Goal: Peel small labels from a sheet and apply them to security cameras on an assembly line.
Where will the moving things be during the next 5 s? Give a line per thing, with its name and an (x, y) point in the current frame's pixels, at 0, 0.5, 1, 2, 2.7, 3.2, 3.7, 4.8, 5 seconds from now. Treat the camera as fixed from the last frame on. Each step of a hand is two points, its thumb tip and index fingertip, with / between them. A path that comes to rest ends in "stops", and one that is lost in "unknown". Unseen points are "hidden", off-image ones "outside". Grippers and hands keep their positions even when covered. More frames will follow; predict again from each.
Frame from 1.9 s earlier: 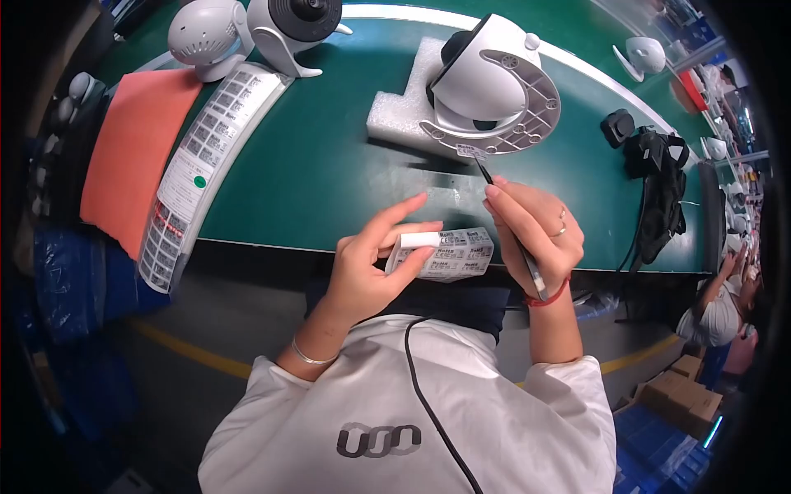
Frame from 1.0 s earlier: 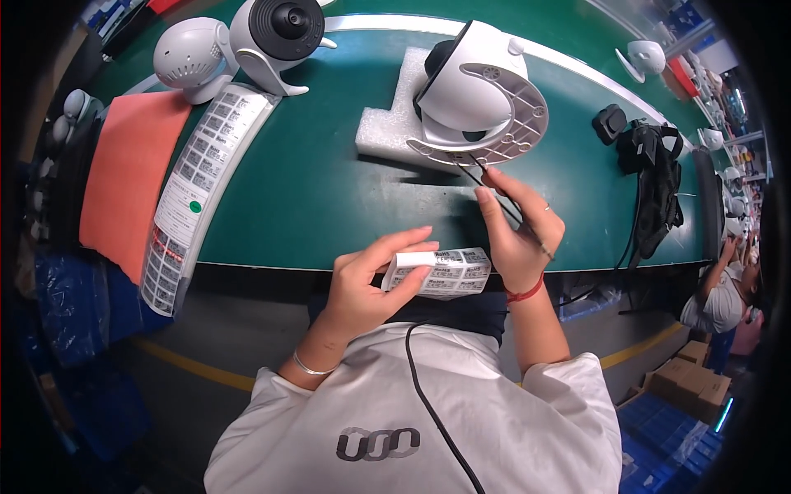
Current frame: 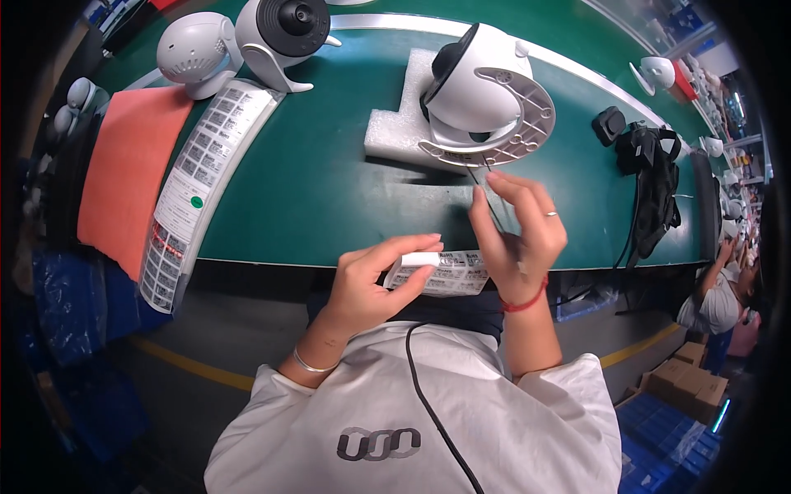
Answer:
small label sheet: (445, 273) (451, 273) (453, 277) (450, 265) (435, 268) (427, 275) stops
black tweezers: (494, 210) (550, 103) (555, 92) (564, 70) (499, 268) (576, 215) (536, 290) (504, 235) (499, 232)
white security camera: (483, 88) (484, 81) outside (633, 49) stops
white security camera: hidden outside outside (473, 22) (485, 97) stops
left hand: (429, 268)/(432, 236) (433, 266)/(439, 241) (441, 275)/(447, 251) (427, 256)/(420, 232) (414, 252)/(409, 237) (417, 247)/(418, 242) (422, 243)/(409, 206) (426, 253)/(412, 200) (427, 253)/(412, 201)
right hand: (483, 195)/(491, 184) (519, 108)/(536, 91) (522, 18)/(523, 11) (529, 77)/(529, 52) (462, 269)/(470, 240) (564, 195)/(554, 202) (503, 283)/(514, 258) (492, 235)/(484, 197) (489, 237)/(479, 199)

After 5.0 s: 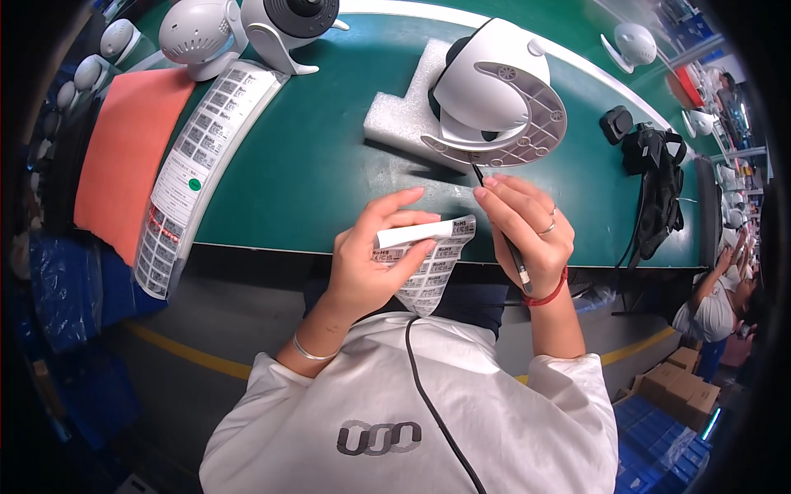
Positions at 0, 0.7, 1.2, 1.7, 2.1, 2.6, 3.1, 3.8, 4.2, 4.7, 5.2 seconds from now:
small label sheet: (430, 261) (430, 264) (432, 263) (436, 257) (446, 254) (446, 254) (442, 255) (467, 273) (455, 271) (436, 263) (423, 273)
black tweezers: (504, 225) (491, 225) (580, 126) hidden hidden hidden (410, 64) (447, 44) (581, 38) (561, 224) (505, 262)
white foam holder: (408, 114) (408, 114) (408, 114) (408, 114) (408, 114) (408, 114) (408, 114) (446, 127) (425, 115) (405, 124) (405, 124)
white security camera: (497, 86) (497, 86) (491, 81) outside outside stops
white security camera: (290, 20) (290, 20) (290, 20) (290, 20) (290, 20) (290, 6) outside outside outside (470, 74) (470, 74)
left hand: (430, 243)/(417, 190) (430, 243)/(418, 193) (438, 245)/(431, 199) (449, 254)/(447, 216) (449, 263)/(452, 225) (451, 265)/(450, 230) (450, 263)/(449, 231) (490, 239)/(475, 157) (451, 246)/(436, 182) (421, 249)/(412, 233) (417, 242)/(406, 221)
right hand: (494, 230)/(486, 190) (478, 200)/(476, 186) (537, 134)/(558, 102) (509, 5)/outside (405, 10)/(375, 14) (365, 8)/(364, 9) (409, 50)/(382, 48) (453, 30)/(452, 28) (559, 46)/(553, 23) (495, 228)/(503, 172) (457, 252)/(465, 250)

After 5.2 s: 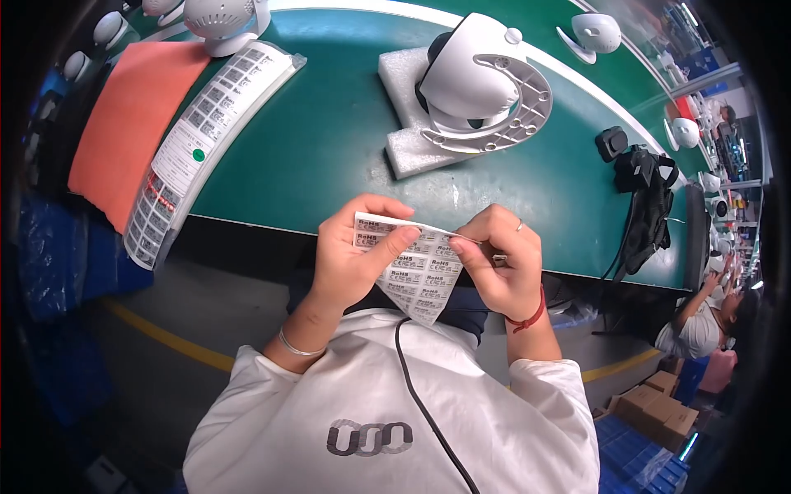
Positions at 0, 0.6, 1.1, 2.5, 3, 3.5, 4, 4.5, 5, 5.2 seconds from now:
small label sheet: (417, 263) (421, 250) (423, 246) (425, 248) (425, 249) (424, 251) (425, 253) (424, 235) (423, 217) (415, 218)
black tweezers: (497, 258) (568, 219) (561, 250) (514, 204) (485, 209) (640, 193) hidden hidden hidden hidden
white foam holder: (414, 121) (414, 121) (414, 121) (414, 121) (414, 121) (414, 121) (433, 117) (424, 111) (430, 111) (422, 97)
white security camera: (480, 79) (480, 79) (480, 79) (480, 79) (480, 79) (480, 79) (510, 3) outside stops
left hand: (413, 232)/(405, 211) (417, 223)/(405, 188) (417, 216)/(403, 184) (418, 227)/(409, 187) (418, 227)/(409, 187) (425, 226)/(418, 176) (431, 229)/(409, 159) (430, 221)/(415, 158) (413, 213)/(399, 153) (404, 199)/(385, 137)
right hand: (451, 245)/(460, 244) (591, 206)/(559, 197) (528, 247)/(538, 224) (495, 193)/(494, 178) (472, 185)/(473, 170) (628, 173)/(618, 135) (523, 28)/(538, 24) (456, 7)/outside outside outside

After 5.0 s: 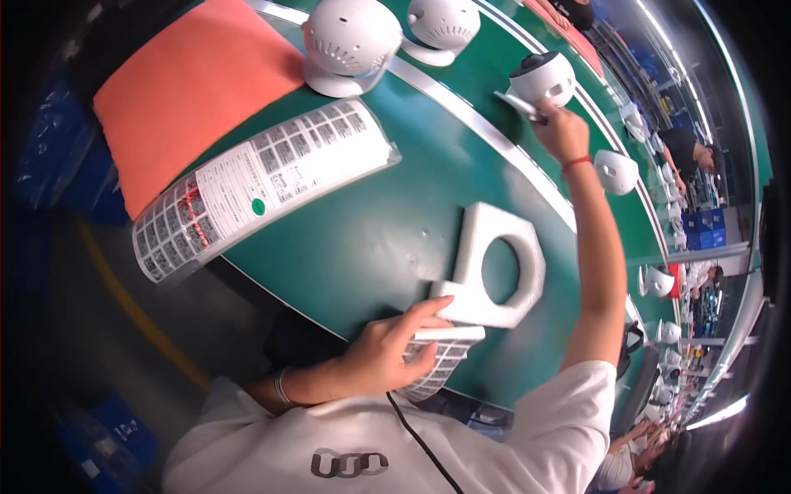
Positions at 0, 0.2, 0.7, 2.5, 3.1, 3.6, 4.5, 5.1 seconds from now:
small label sheet: (442, 356) (437, 356) (430, 355) (421, 388) (445, 374) (447, 372) (442, 376) (449, 380)
black tweezers: hidden hidden (589, 349) (492, 420) (520, 398) (502, 357) (485, 356) (583, 307)
white security camera: (541, 83) (575, 161) (541, 251) stops
left hand: (433, 346)/(445, 298) (431, 333)/(443, 283) (423, 340)/(427, 296) (433, 362)/(443, 339) (429, 361)/(446, 320) (427, 363)/(444, 324) (430, 367)/(448, 337) (434, 373)/(452, 350)
right hand: (531, 118)/(541, 115) (581, 185)/(589, 184) (562, 312)/(590, 298) (464, 407)/(481, 393) (506, 378)/(515, 371) (497, 344)/(503, 328) (482, 336)/(491, 331) (555, 294)/(569, 281)

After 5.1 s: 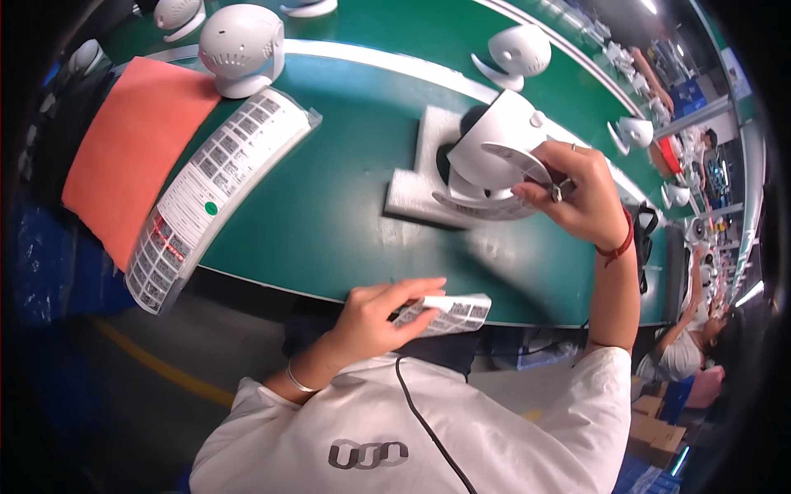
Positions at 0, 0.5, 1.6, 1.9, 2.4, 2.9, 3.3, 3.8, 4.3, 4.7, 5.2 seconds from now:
small label sheet: (450, 314) (455, 316) (448, 298) (433, 313) (431, 317) (429, 324) (425, 321) (428, 322) (430, 324) (421, 314) (424, 314)
black tweezers: (561, 189) hidden (573, 198) (495, 322) (551, 287) (537, 320) (511, 339) (530, 329) (527, 312) (524, 307) (483, 272)
white security camera: (499, 149) (465, 12) (610, 108) stops
white security camera: (517, 53) (517, 53) (496, 152) stops
left hand: (433, 311)/(441, 280) (435, 316)/(442, 290) (419, 282)/(414, 271) (429, 300)/(422, 275) (429, 292)/(431, 281) (430, 293)/(436, 283) (426, 292)/(431, 269) (426, 300)/(431, 251) (429, 303)/(433, 252) (419, 299)/(418, 251) (419, 301)/(420, 252)
right hand: (524, 185)/(533, 167) (459, 49)/(460, 44) (523, 211)/(541, 176) (459, 306)/(464, 280) (535, 268)/(528, 274) (510, 319)/(521, 287) (477, 336)/(490, 311) (494, 317)/(505, 304) (491, 315)/(493, 298) (494, 294)/(497, 284) (477, 261)/(473, 233)

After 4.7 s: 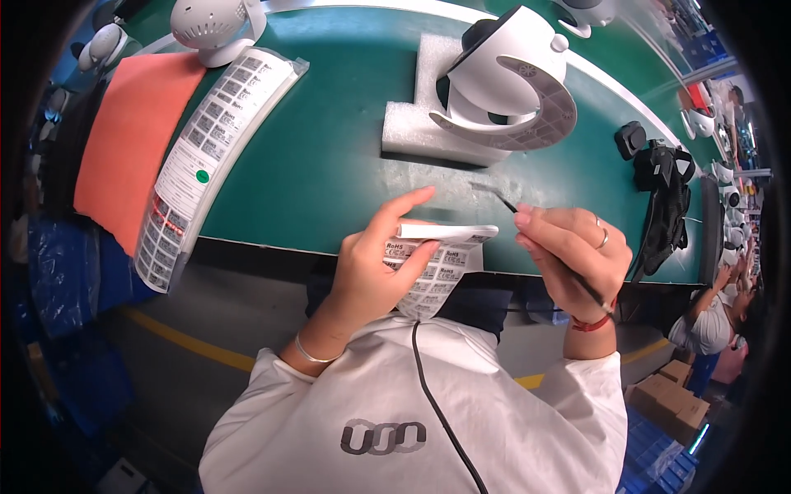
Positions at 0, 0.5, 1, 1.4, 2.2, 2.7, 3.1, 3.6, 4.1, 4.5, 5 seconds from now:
small label sheet: (438, 264) (442, 264) (442, 265) (427, 278) (415, 273) (415, 276) (421, 270) (417, 265) (415, 268) (409, 253) (413, 251)
black tweezers: (556, 253) (507, 212) (514, 191) (489, 205) (579, 115) hidden hidden hidden hidden hidden hidden
white security camera: (508, 75) (508, 75) (508, 75) (508, 75) (509, 70) outside outside stops
white security camera: hidden hidden hidden hidden outside outside outside (618, 42) (656, 74) stops
left hand: (436, 247)/(429, 190) (436, 249)/(432, 192) (437, 251)/(436, 199) (422, 261)/(426, 223) (417, 257)/(423, 221) (410, 258)/(415, 230) (405, 256)/(411, 233) (412, 235)/(409, 207) (406, 244)/(401, 218) (397, 233)/(390, 212) (399, 222)/(393, 201)
right hand: (520, 237)/(521, 224) (500, 200)/(491, 166) (493, 179)/(503, 156) (473, 172)/(478, 154) (550, 121)/(561, 88) (519, 3)/outside (584, 45)/(575, 29) (605, 35)/(614, 37) (667, 73)/(677, 74) (649, 100)/(667, 72) (632, 78)/(640, 48)

